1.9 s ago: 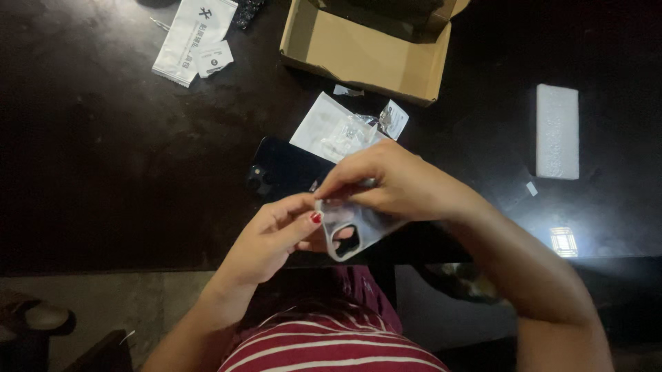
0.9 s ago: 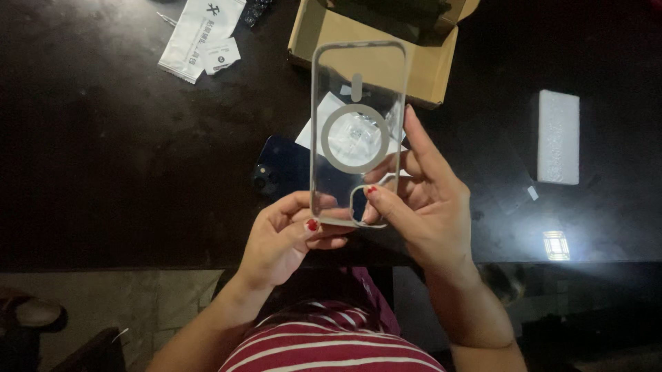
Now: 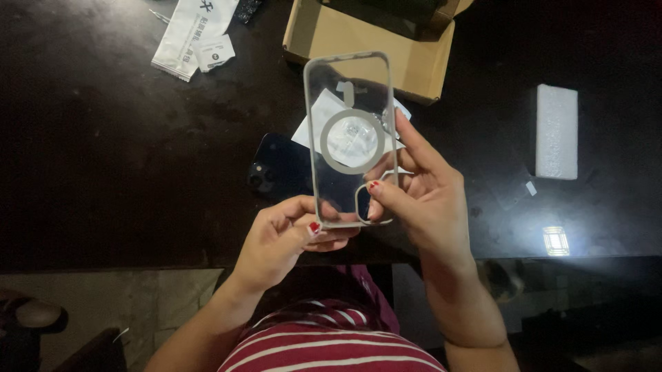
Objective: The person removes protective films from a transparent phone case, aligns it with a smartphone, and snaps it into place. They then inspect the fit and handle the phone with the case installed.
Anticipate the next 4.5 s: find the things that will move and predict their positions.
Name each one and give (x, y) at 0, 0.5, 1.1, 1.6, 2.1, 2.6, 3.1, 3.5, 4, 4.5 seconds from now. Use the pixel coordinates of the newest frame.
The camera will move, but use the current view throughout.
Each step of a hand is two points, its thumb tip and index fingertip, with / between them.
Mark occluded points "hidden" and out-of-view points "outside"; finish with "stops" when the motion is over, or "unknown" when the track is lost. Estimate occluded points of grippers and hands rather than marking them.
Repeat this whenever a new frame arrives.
clear phone case with ring: (351, 139) (353, 141) (350, 145) (349, 143) (353, 147) (326, 203) (334, 213) (352, 227) (370, 237) (369, 243)
left hand: (317, 221)/(333, 214) (313, 219)/(332, 215) (298, 213)/(334, 218) (308, 202)/(328, 219) (292, 191)/(319, 211) (282, 187)/(290, 173) (262, 191)/(284, 192) (265, 197)/(288, 204) (275, 221)/(299, 226) (275, 229)/(299, 234)
right hand: (376, 182)/(396, 113) (374, 187)/(398, 116) (373, 181)/(388, 119) (367, 193)/(395, 124) (366, 197)/(398, 134) (367, 225)/(358, 171) (378, 224)/(362, 178) (399, 229)/(374, 186) (423, 228)/(385, 192) (420, 235)/(381, 196)

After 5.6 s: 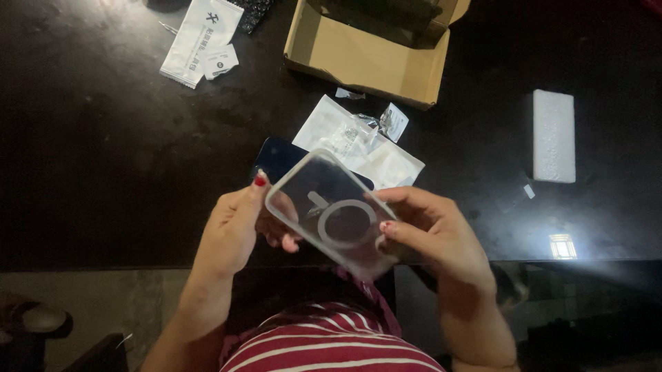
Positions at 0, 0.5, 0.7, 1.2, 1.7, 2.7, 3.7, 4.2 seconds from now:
clear phone case with ring: (339, 215) (331, 220) (299, 196) (195, 153) (213, 175) (314, 189) (326, 208) (320, 187)
dark blue smartphone: (308, 177) (308, 177) (308, 177) (321, 183) (358, 163) (320, 195) (325, 212) (320, 190)
left hand: (255, 182)/(290, 215) (312, 226)/(328, 208) (269, 184)/(292, 189) (126, 174)/(186, 128) (169, 191)/(236, 140) (307, 188)/(325, 171) (342, 222)/(348, 201) (329, 192)/(322, 159)
right hand: (388, 229)/(373, 201) (360, 215)/(354, 206) (361, 202)/(368, 150) (333, 225)/(343, 155) (397, 187)/(362, 159) (381, 200)/(368, 184) (366, 226)/(360, 191) (420, 161)/(402, 134)

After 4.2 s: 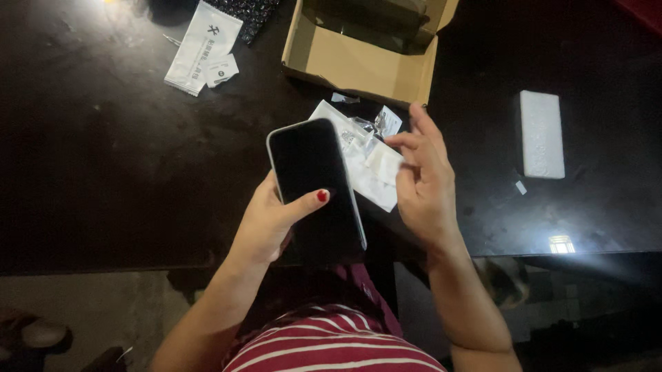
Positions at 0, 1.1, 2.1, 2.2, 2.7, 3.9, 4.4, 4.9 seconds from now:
clear phone case with ring: (316, 193) (333, 214) (338, 157) (335, 163) (315, 176) (305, 161) (295, 167) (297, 166)
dark blue smartphone: (316, 193) (333, 214) (339, 157) (336, 163) (312, 176) (305, 161) (296, 167) (297, 167)
bunch of white wrappers: (364, 152) (364, 152) (364, 152) (364, 152) (364, 152) (355, 36) (375, 55) (375, 55)
left hand: (324, 197)/(317, 167) (338, 216)/(333, 198) (315, 220)/(324, 188) (311, 216)/(325, 188) (319, 207)/(314, 154) (267, 162)/(307, 151) (260, 154)/(307, 146) (258, 152)/(304, 148)
right hand: (409, 166)/(392, 141) (354, 163)/(347, 149) (348, 215)/(342, 195) (349, 220)/(341, 200) (311, 262)/(329, 206) (382, 62)/(369, 22) (350, 119)/(340, 92) (369, 151)/(353, 135)

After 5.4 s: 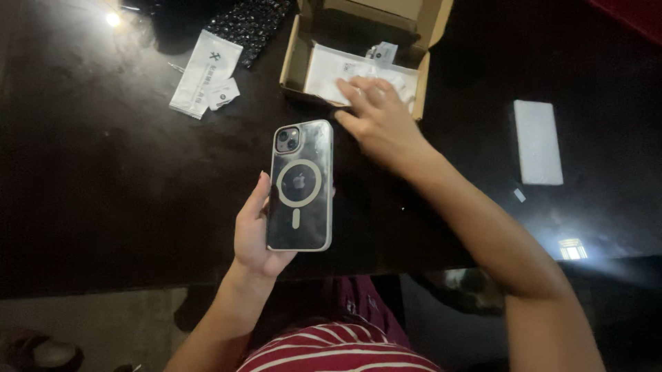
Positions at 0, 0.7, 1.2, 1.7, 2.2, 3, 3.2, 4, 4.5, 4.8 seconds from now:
clear phone case with ring: (300, 185) (301, 191) (304, 189) (308, 193) (310, 204) (305, 202) (305, 201) (257, 222) (298, 225) (306, 218)
dark blue smartphone: (300, 185) (301, 191) (304, 189) (308, 193) (310, 204) (305, 202) (305, 201) (257, 222) (298, 225) (306, 218)
white foam block: (538, 143) (538, 143) (538, 143) (538, 143) (538, 143) (524, 131) (506, 134) (396, 87) stops
white printed pouch with wipe sachet: (206, 74) (206, 74) (206, 74) (206, 74) (206, 74) (206, 74) (206, 74) (190, 86) (237, 34) (337, 68)
left hand: (262, 174)/(307, 169) (264, 178)/(307, 170) (267, 177)/(309, 169) (285, 190)/(314, 184) (289, 199)/(318, 194) (263, 187)/(310, 184) (263, 187)/(312, 186) (200, 212)/(268, 194) (252, 207)/(314, 202) (260, 202)/(319, 193)
right hand: (354, 122)/(343, 112) (336, 114)/(345, 113) (337, 122)/(345, 113) (460, 156)/(489, 124) (483, 126)/(479, 121) (489, 132)/(536, 112) (485, 143)/(530, 118) (234, 102)/(167, 59) (290, 71)/(279, 44) (312, 55)/(327, 16)

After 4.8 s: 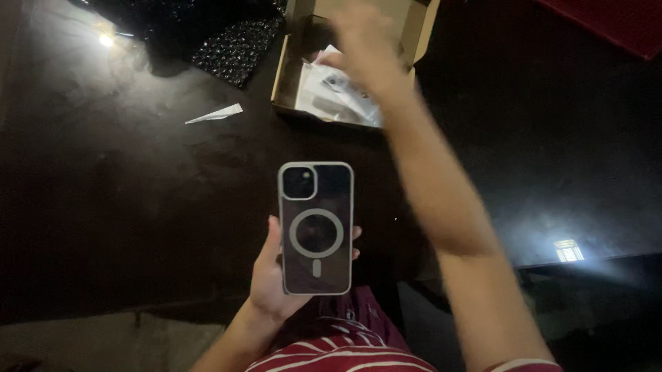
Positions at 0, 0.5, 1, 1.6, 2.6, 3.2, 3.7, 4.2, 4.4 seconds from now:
clear phone case with ring: (317, 229) (314, 228) (326, 213) (352, 229) (348, 235) (349, 246) stops
dark blue smartphone: (317, 229) (314, 228) (326, 213) (352, 229) (348, 235) (349, 246) stops
white printed pouch with wipe sachet: (346, 83) (367, 83) stops
thin white torn strip: (218, 114) (238, 116) hidden hidden hidden hidden hidden hidden hidden
left hand: (270, 215)/(329, 204) (264, 215)/(328, 202) (282, 202)/(343, 195) (310, 213)/(363, 215) (304, 217)/(363, 226) (310, 217)/(371, 233) stops
right hand: (313, 62)/(327, 22) (246, 117)/(250, 108) (363, 76)/(368, 64) (380, 253)/(363, 205) (379, 217)/(371, 191) (381, 199)/(383, 195) stops

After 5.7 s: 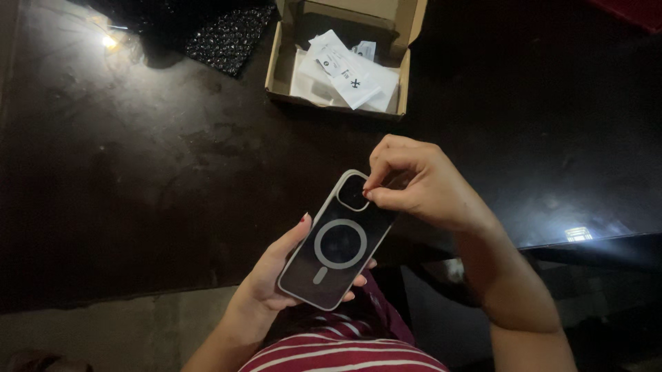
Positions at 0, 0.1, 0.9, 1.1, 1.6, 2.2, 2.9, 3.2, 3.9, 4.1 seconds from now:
clear phone case with ring: (339, 241) (340, 241) (317, 214) (325, 194) (330, 182) (319, 179) (334, 212) (329, 212) (343, 211) (345, 204)
dark blue smartphone: (339, 241) (340, 241) (317, 214) (323, 194) (330, 182) (319, 179) (331, 212) (326, 212) (342, 211) (345, 204)
left hand: (303, 213)/(361, 232) (303, 212)/(361, 232) (311, 227)/(317, 181) (318, 214)/(304, 170) (301, 205)/(303, 172) (289, 192)/(301, 168) (312, 209)/(324, 182) (309, 205)/(319, 176) (305, 214)/(318, 184) (307, 215)/(313, 184)
right hand: (369, 198)/(371, 192) (370, 197)/(371, 191) (334, 266)/(338, 201) (356, 239)/(357, 191) (362, 213)/(364, 179) (315, 295)/(302, 227) (338, 259)/(357, 206) (338, 262)/(355, 209) (374, 255)/(386, 207) (380, 245)/(389, 199)

